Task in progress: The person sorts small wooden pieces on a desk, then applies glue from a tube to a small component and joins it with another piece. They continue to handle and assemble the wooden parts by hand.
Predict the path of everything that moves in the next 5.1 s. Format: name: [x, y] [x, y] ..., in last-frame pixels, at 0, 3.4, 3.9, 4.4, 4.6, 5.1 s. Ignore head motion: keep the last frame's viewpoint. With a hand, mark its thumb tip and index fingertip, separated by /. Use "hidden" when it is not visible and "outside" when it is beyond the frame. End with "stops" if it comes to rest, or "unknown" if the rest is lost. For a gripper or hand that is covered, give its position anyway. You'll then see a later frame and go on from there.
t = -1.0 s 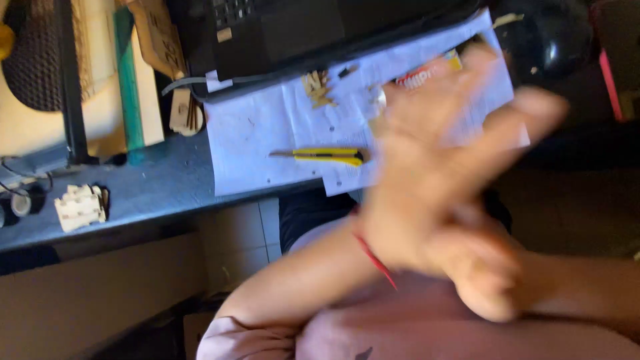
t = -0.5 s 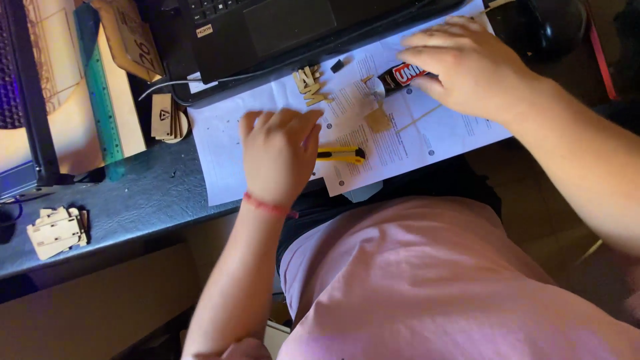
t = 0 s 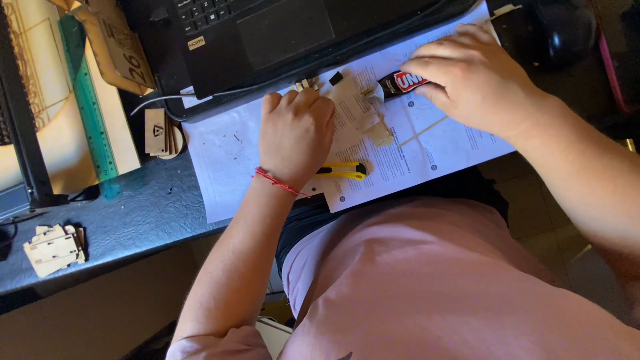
yellow utility knife: [334, 170] [334, 170] [334, 170] [334, 170] [334, 170] [331, 155]

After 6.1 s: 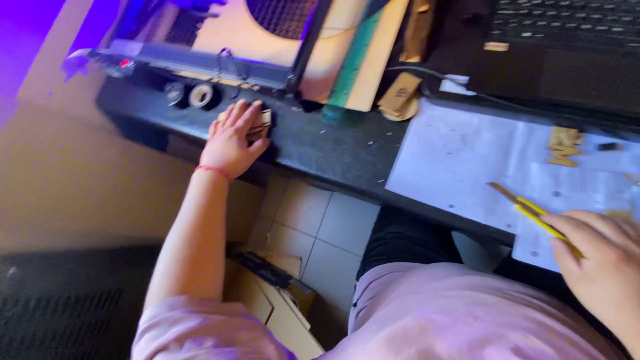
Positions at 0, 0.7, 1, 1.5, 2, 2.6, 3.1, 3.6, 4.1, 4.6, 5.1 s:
yellow utility knife: [540, 217] [596, 224] [620, 238] outside outside stops
left hand: [266, 143]/[258, 104] [389, 213]/[381, 219] [393, 183]/[370, 138] [507, 210]/[493, 141] [554, 239]/[562, 242] [595, 200]/[603, 189] outside outside outside outside outside
right hand: [559, 234]/[544, 217] [592, 249]/[572, 227] [596, 270]/[591, 251] [627, 299]/[632, 281] outside outside outside outside outside outside outside

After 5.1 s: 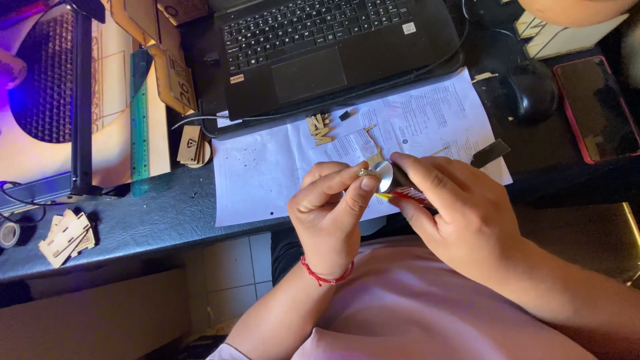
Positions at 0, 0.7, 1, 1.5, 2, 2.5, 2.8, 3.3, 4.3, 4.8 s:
Unipox glue tube: [402, 186] [400, 189] [409, 208] [426, 185] [414, 199] [414, 190] [425, 196] [416, 209] [419, 233] [441, 238]
left hand: [372, 181]/[364, 172] [363, 178]/[360, 187] [363, 187]/[358, 193] [352, 179]/[348, 172] [377, 190]/[363, 191] [366, 187]/[369, 193] [376, 186]/[375, 180] [380, 193]/[379, 187] [372, 199]/[372, 210] [373, 182]/[373, 193]
right hand: [396, 191]/[397, 156] [428, 200]/[399, 168] [419, 233]/[400, 178] [420, 207]/[430, 160] [409, 213]/[419, 183] [412, 204]/[421, 175] [428, 220]/[421, 165] [434, 229]/[408, 183] [413, 246]/[403, 220] [459, 232]/[396, 216]

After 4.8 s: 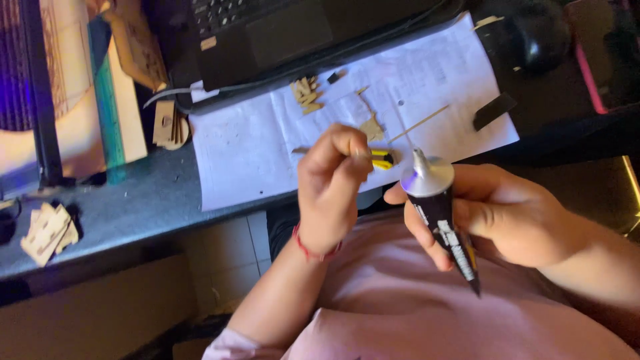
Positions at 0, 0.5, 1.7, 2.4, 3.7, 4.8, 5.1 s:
Unipox glue tube: [440, 215] [428, 220] [409, 225] [387, 205] [397, 207] [406, 212] [404, 213]
left hand: [363, 156]/[363, 168] [365, 182]/[391, 168] [362, 193]/[342, 158] [360, 210]/[315, 153] [375, 204]/[337, 164] [373, 203]/[338, 174] [370, 206]/[342, 191]
right hand: [461, 207]/[390, 193] [452, 233]/[438, 251] [430, 214]/[405, 255] [384, 228]/[397, 153] [414, 198]/[384, 169] [406, 218]/[382, 172] [404, 221]/[383, 177]

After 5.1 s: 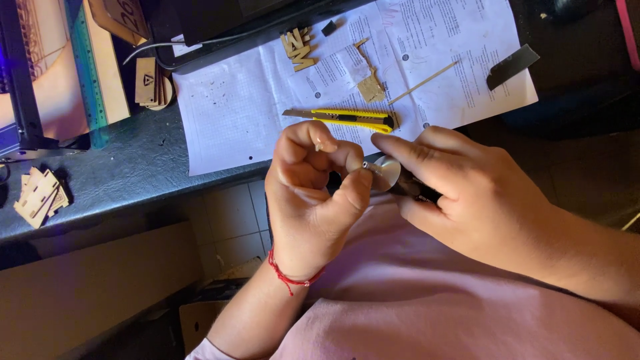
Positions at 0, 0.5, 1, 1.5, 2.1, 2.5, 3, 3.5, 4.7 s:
Unipox glue tube: [400, 180] [403, 168] [417, 192] [471, 52] [412, 29] [414, 8] outside outside hidden
small black tube cap: [328, 28] [328, 28] [328, 28] [328, 28] [328, 28] [328, 28] [328, 28] [328, 28] [379, 9]
left hand: [363, 171]/[331, 154] [362, 162]/[336, 137] [355, 150]/[356, 130] [340, 159]/[337, 166] [284, 155]/[261, 154] [247, 136]/[247, 132] [229, 149]/[239, 164] [257, 135]/[260, 134] [292, 132]/[292, 136]
right hand: [402, 191]/[380, 140] [408, 178]/[384, 120] [394, 197]/[374, 155] [454, 81]/[439, 26] [425, 38]/[393, 24] [422, 3]/outside [342, 25]/[347, 27] outside [394, 27]/[401, 24]

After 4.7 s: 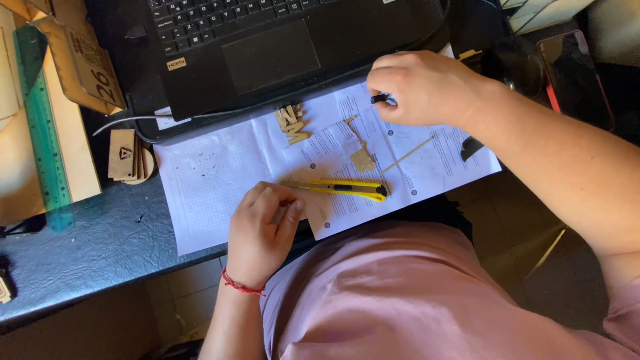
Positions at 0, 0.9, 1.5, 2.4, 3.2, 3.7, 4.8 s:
Unipox glue tube: hidden [457, 71] [457, 65] [433, 74] [419, 89] [434, 74] [434, 74]
left hand: [296, 203]/[294, 205] [296, 200]/[293, 202] [295, 198]/[290, 201] [290, 205]/[292, 202] [276, 197]/[286, 189] [308, 229]/[297, 218] [388, 260]/[347, 196]
right hand: [381, 103]/[387, 100] [386, 102]/[373, 101] [388, 107]/[378, 102] [374, 107]/[382, 96] [393, 106]/[381, 86] [351, 230]/[332, 208] [378, 231]/[377, 238]

